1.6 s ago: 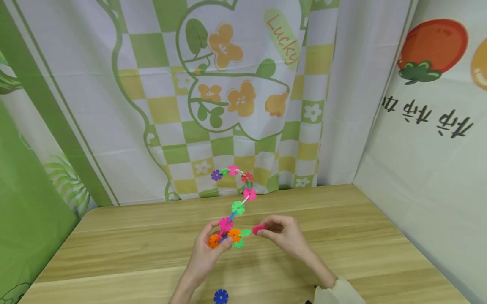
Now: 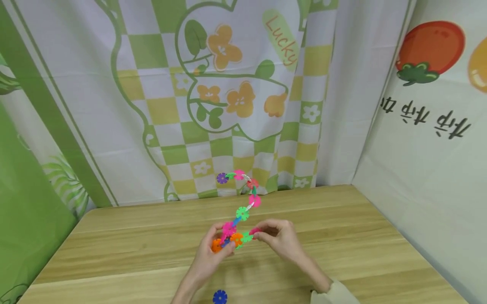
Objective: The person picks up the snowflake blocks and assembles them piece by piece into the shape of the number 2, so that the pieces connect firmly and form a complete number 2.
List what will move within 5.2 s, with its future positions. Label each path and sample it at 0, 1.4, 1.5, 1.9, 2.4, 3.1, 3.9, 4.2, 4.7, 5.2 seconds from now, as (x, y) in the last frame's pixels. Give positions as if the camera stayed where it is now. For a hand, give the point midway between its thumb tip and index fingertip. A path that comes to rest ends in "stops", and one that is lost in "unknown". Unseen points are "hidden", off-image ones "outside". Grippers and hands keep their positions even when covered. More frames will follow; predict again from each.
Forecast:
multicolored snowflake block assembly: (242, 214) (235, 205) (234, 205) (234, 205) (231, 204) (233, 207) (235, 208) (235, 208) (231, 204) (228, 201)
magenta snowflake block: (255, 231) (251, 225) (250, 225) (250, 226) (247, 224) (247, 227) (247, 228) (247, 228) (246, 225) (243, 222)
green snowflake block: (239, 245) (239, 245) (236, 243) (243, 239) (261, 223) (259, 224) (257, 227) (257, 226) (257, 221) (252, 219)
left hand: (238, 232) (228, 228) (228, 227) (227, 227) (225, 226) (226, 227) (227, 228) (227, 228) (225, 226) (221, 223)
right hand: (256, 232) (239, 241) (240, 241) (248, 236) (265, 222) (263, 225) (262, 227) (261, 226) (263, 221) (245, 247)

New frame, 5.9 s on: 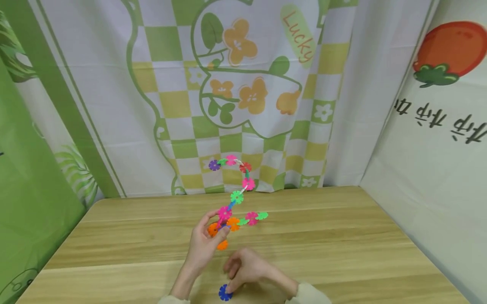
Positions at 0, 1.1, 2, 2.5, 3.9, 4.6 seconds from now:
multicolored snowflake block assembly: (237, 197) (235, 197) (236, 199) (239, 201) (240, 201) (243, 206)
dark blue snowflake block: (226, 292) (235, 280) (274, 220) (274, 217) stops
right hand: (231, 279) (240, 274) (278, 220) (278, 217) (276, 214) (274, 215)

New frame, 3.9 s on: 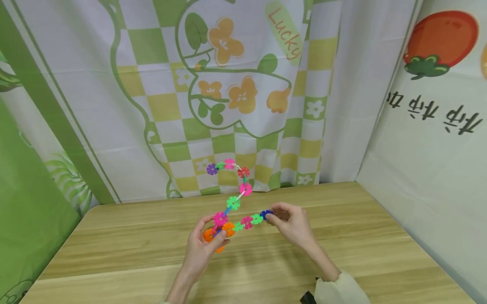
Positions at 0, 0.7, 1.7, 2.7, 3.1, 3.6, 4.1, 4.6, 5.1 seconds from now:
multicolored snowflake block assembly: (233, 203) (235, 208) (229, 208) (228, 207) (227, 205) (217, 199) stops
magenta snowflake block: (247, 222) (246, 225) (241, 226) (241, 225) (240, 224) (232, 218) stops
green snowflake block: (256, 219) (255, 221) (251, 223) (252, 223) (251, 221) (243, 215) stops
dark blue snowflake block: (267, 215) (265, 216) (261, 220) (261, 221) (260, 219) (252, 212) stops
orange snowflake block: (219, 249) (219, 249) (219, 249) (219, 249) (219, 249) (219, 249) (219, 249) (215, 244) (227, 242)
left hand: (228, 223) (229, 225) (228, 226) (226, 225) (225, 224) (217, 219) stops
right hand: (270, 214) (268, 215) (264, 217) (263, 218) (260, 217) (260, 211) (225, 234) (219, 243) (233, 237)

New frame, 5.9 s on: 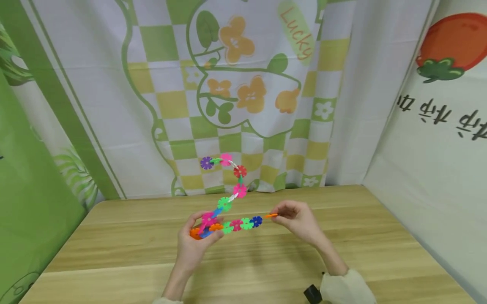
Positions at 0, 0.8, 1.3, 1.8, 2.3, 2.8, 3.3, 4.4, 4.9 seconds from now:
multicolored snowflake block assembly: (224, 203) (224, 205) (226, 207) (227, 208) (227, 207) (223, 203) (224, 204) (233, 210) (236, 214)
right hand: (275, 216) (271, 220) (272, 221) (271, 220) (273, 220) (268, 214) (262, 220) (265, 219) (267, 219)

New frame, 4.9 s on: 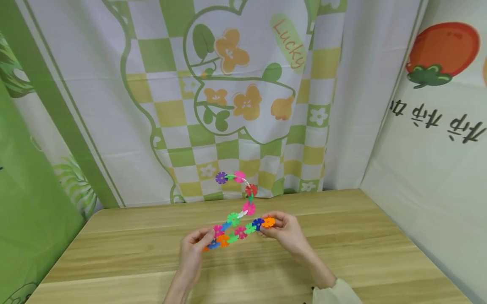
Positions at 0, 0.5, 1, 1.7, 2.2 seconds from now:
multicolored snowflake block assembly: (234, 220) (231, 218) (235, 225) (245, 238) (247, 261)
magenta snowflake block: (240, 232) (243, 232) (248, 240) (256, 258) (258, 284)
green snowflake block: (250, 228) (253, 228) (256, 236) (266, 254) (267, 280)
dark blue snowflake block: (259, 224) (260, 223) (264, 231) (274, 250) (276, 275)
orange snowflake block: (269, 222) (271, 222) (275, 229) (283, 247) (286, 272)
left hand: (221, 230) (221, 232) (226, 240) (234, 249) (233, 271)
right hand: (264, 224) (266, 223) (271, 231) (283, 249) (284, 275)

